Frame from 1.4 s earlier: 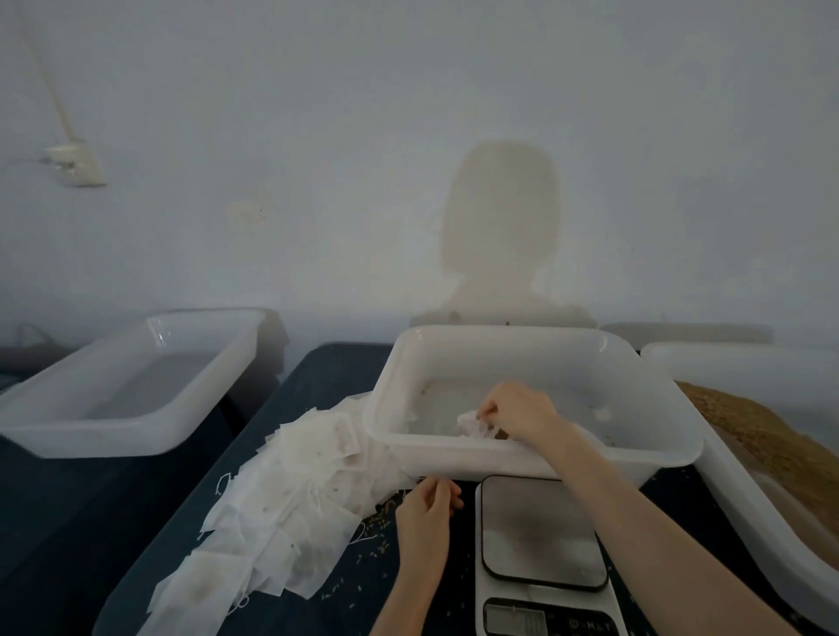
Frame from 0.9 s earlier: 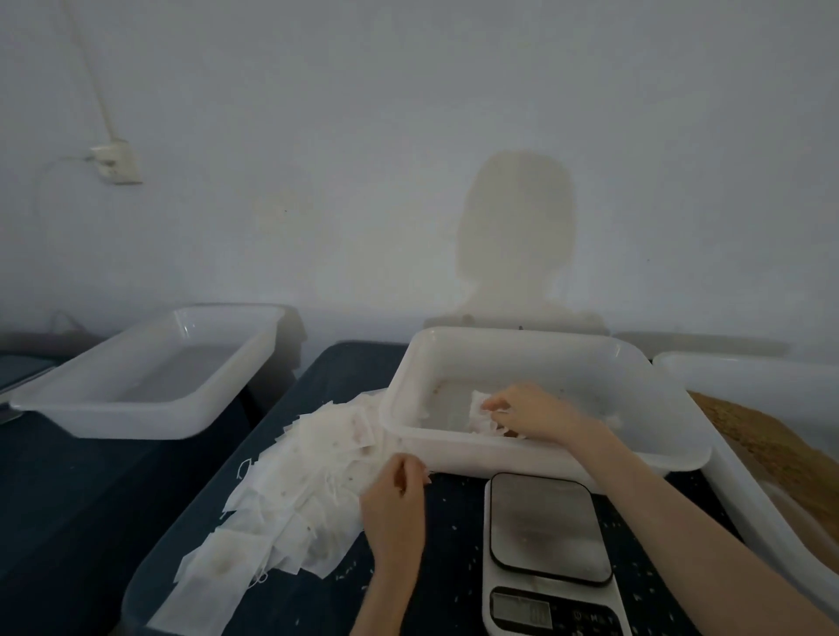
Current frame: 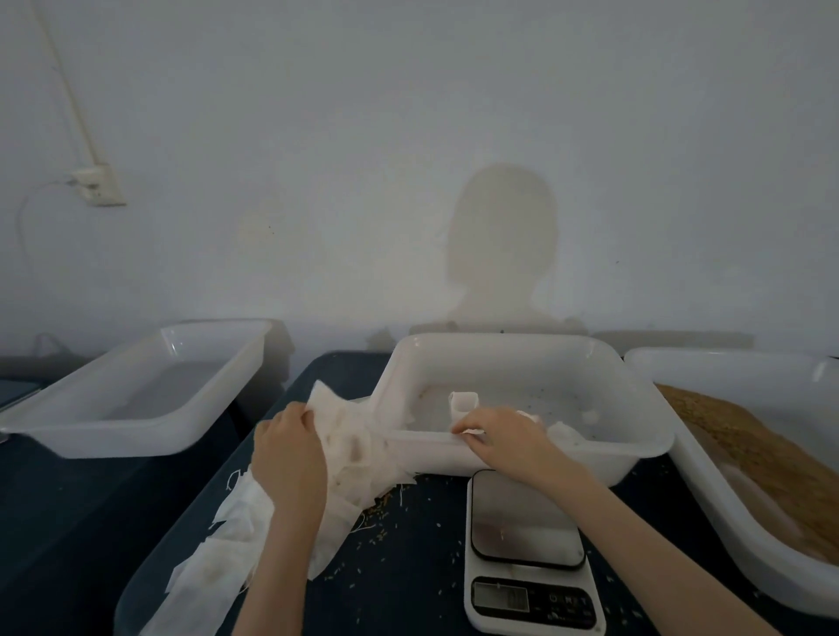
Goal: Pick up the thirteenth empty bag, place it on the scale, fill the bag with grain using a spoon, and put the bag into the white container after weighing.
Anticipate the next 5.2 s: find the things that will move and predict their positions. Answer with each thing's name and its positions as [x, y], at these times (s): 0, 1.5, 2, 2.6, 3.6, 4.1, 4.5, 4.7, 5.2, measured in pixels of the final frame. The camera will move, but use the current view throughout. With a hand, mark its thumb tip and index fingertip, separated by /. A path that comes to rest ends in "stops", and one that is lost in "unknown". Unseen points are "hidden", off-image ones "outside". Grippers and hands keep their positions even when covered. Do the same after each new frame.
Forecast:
white filter bag: [329, 410] [536, 461] [544, 443] [544, 444] [556, 457] [564, 478] [573, 476] [585, 471] [594, 470]
clear plastic scoop: [758, 501] [758, 501] [758, 501] [758, 501] [758, 501] [758, 501] [758, 501] [747, 483] [731, 456]
left hand: [297, 414]/[305, 422] [541, 417]/[541, 422] [534, 424]/[537, 453] [537, 428]/[541, 445] [564, 452]/[561, 454] [604, 520]/[575, 417] [597, 486]/[585, 477] [610, 485]/[589, 477] [609, 486]/[599, 471]
right hand: [464, 428]/[449, 428] [533, 411]/[531, 436] [566, 435]/[560, 434] [554, 430]/[568, 461] [552, 447]/[559, 476] [571, 470]/[561, 473] [586, 449]/[585, 464] [615, 447]/[598, 450] [728, 482]/[745, 481]

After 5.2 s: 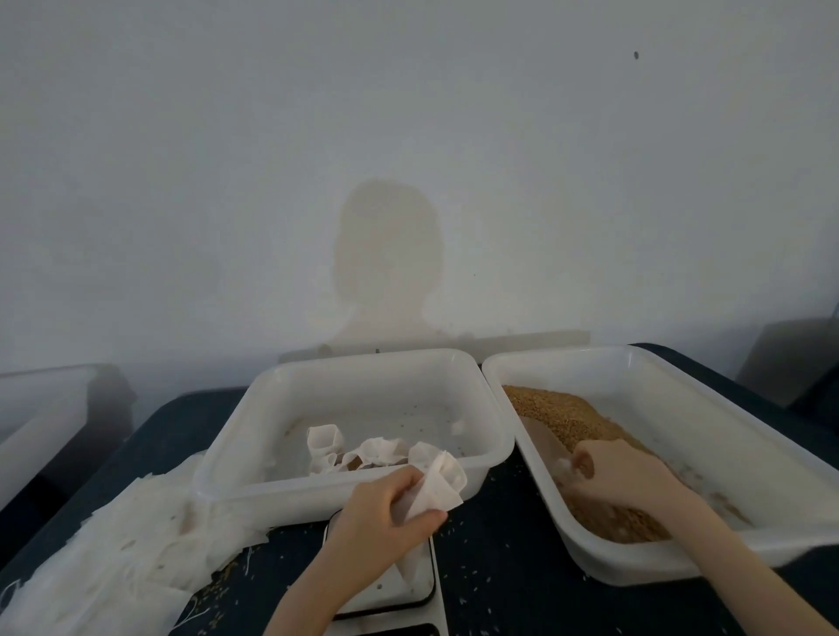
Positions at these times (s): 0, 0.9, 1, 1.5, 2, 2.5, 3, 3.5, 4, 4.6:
white filter bag: [431, 497] [443, 510] [445, 512] [433, 517] [436, 523] [433, 521] [428, 506] [423, 504] [408, 504] [338, 506]
clear plastic scoop: [553, 455] [558, 433] [563, 435] [555, 396] [556, 397] [562, 394] [551, 400] [554, 397] [539, 385] [415, 466]
left hand: [444, 512]/[436, 497] [460, 514]/[445, 515] [457, 517]/[443, 509] [447, 527]/[434, 522] [447, 539]/[434, 529] [446, 528]/[433, 528] [437, 515]/[429, 516] [433, 515]/[427, 512] [417, 515]/[413, 511] [352, 514]/[339, 520]
right hand: [556, 478]/[571, 474] [575, 441]/[572, 450] [574, 436]/[574, 440] [585, 428]/[576, 394] [583, 428]/[574, 395] [582, 424]/[574, 393] [578, 426]/[570, 397] [582, 423]/[572, 396] [572, 414]/[562, 387] [514, 460]/[476, 441]

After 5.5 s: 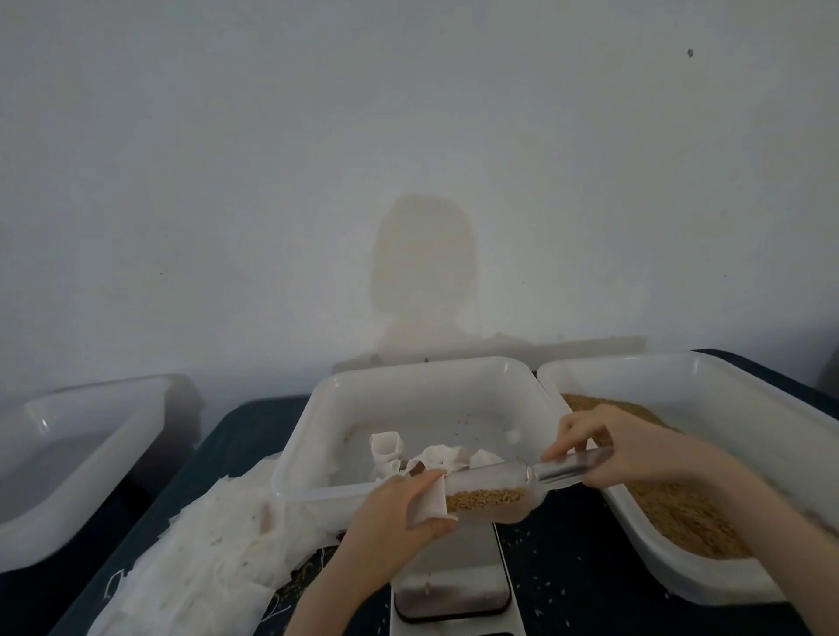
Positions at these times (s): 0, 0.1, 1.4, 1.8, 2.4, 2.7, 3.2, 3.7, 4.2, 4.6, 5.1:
white filter bag: [427, 506] [432, 508] [445, 507] [451, 509] [444, 541] [439, 541] [448, 523] stops
clear plastic scoop: [505, 488] [506, 489] [488, 453] [534, 451] [635, 449] [644, 477] [649, 490] stops
left hand: [461, 516]/[448, 457] [466, 520]/[451, 459] [472, 508]/[448, 462] [469, 505]/[460, 473] [434, 531]/[444, 523] [439, 537]/[438, 510] [375, 514]/[383, 506] [341, 519]/[356, 523] [342, 521]/[356, 529] [344, 525]/[357, 536] [346, 526]/[360, 536]
right hand: [588, 481]/[541, 468] [589, 482]/[541, 470] [549, 406]/[503, 400] [600, 433]/[566, 418] [686, 468]/[671, 457] [661, 491]/[685, 503] [513, 500]/[502, 494] [531, 515]/[517, 508] stops

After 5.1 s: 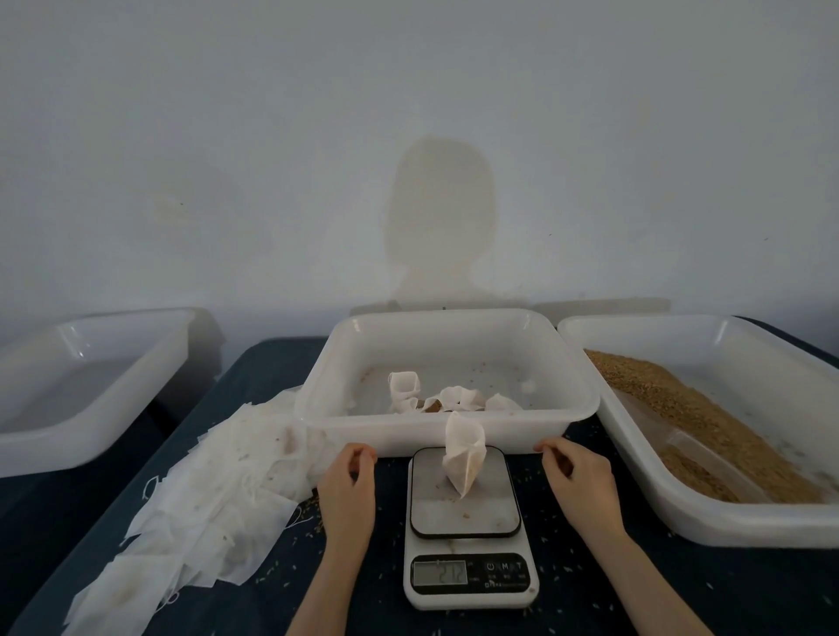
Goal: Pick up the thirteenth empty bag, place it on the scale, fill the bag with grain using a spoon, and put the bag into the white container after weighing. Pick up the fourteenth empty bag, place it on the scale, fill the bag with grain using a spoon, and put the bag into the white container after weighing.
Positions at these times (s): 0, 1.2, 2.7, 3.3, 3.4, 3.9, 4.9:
white filter bag: [464, 455] [455, 413] [429, 389] stops
white filter bag: hidden hidden [255, 429] [239, 423] [226, 422] [330, 433] [456, 443]
left hand: [365, 451]/[379, 460] [375, 452]/[384, 465] [253, 439]/[226, 432] [219, 423]/[224, 422] [213, 419]/[219, 418] [321, 420]/[329, 418] [448, 405]/[458, 393]
right hand: [542, 454]/[532, 451] [458, 401]/[462, 417] [412, 419]/[403, 424] [411, 470]/[396, 473] [409, 469]/[392, 471] [343, 448]/[319, 464] [447, 399]/[468, 419]

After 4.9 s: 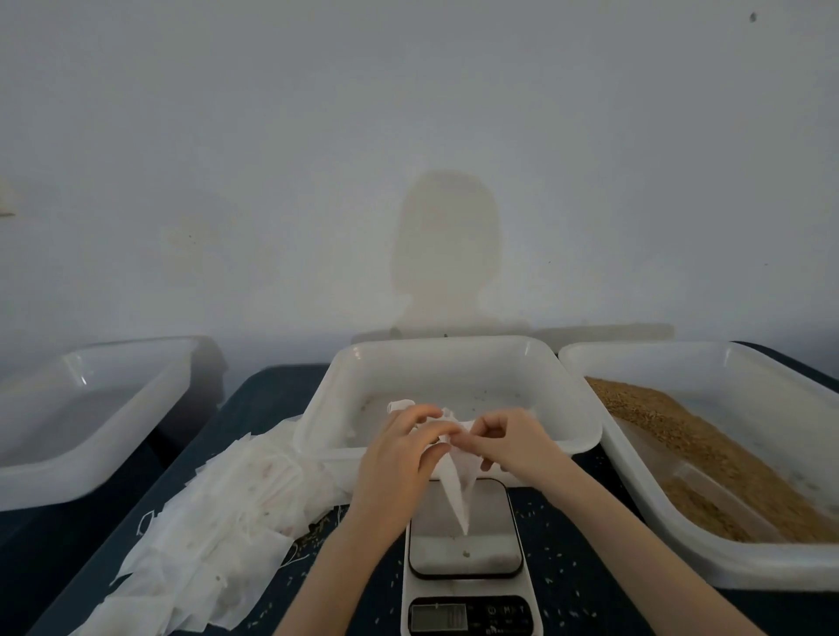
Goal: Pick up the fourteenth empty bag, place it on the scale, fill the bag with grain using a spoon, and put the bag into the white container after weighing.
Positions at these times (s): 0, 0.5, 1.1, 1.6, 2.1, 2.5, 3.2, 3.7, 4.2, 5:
white filter bag: [455, 479] [467, 475] [459, 491] [480, 483] [506, 476] [529, 475] [531, 486] [528, 486] [505, 482] [448, 465]
clear plastic scoop: [670, 467] [670, 467] [670, 467] [670, 467] [666, 460] [663, 454] [653, 433] [651, 395] [621, 381] [536, 449]
left hand: [446, 439]/[457, 426] [460, 448]/[459, 450] [465, 451]/[469, 455] [510, 516]/[498, 447] [524, 492]/[513, 466] [551, 496]/[543, 471] [558, 498]/[551, 489] [551, 498]/[541, 492] [528, 495]/[523, 477] [470, 485]/[454, 445]
right hand: [445, 433]/[467, 453] [479, 454]/[474, 476] [475, 476]/[462, 479] [496, 480]/[483, 482] [591, 431]/[581, 437] [693, 496]/[721, 496] [662, 435]/[679, 451] [688, 416]/[676, 430] [648, 411]/[638, 388] [591, 454]/[557, 434]

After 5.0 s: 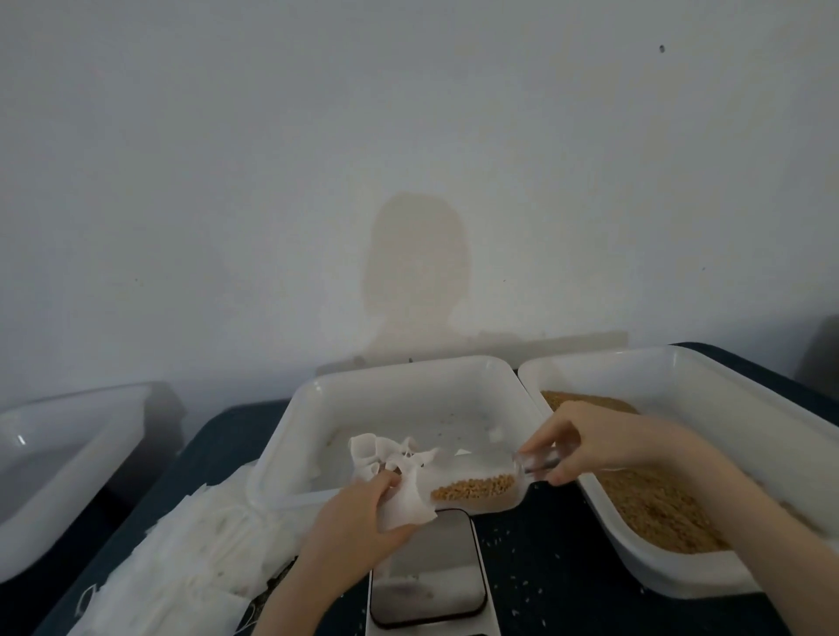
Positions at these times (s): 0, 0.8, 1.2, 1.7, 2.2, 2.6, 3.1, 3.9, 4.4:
white filter bag: [406, 502] [431, 523] [441, 508] [449, 501] [463, 513] [454, 524] [420, 547] stops
clear plastic scoop: [488, 480] [488, 486] [485, 465] [494, 454] [569, 417] [607, 420] [621, 460] [630, 474] [630, 474]
left hand: [426, 524]/[411, 481] [468, 538]/[440, 509] [478, 516]/[444, 490] [476, 505]/[442, 482] [495, 517]/[475, 491] [473, 530]/[454, 493] [414, 567]/[396, 515] [332, 559]/[342, 543] [328, 561]/[338, 549]
right hand: [542, 480]/[509, 461] [528, 454]/[493, 435] [541, 389]/[509, 416] [540, 408]/[503, 400] [626, 428]/[600, 403] [662, 446]/[645, 417] [650, 482]/[661, 457] [508, 561]/[491, 550] [504, 569]/[486, 561]

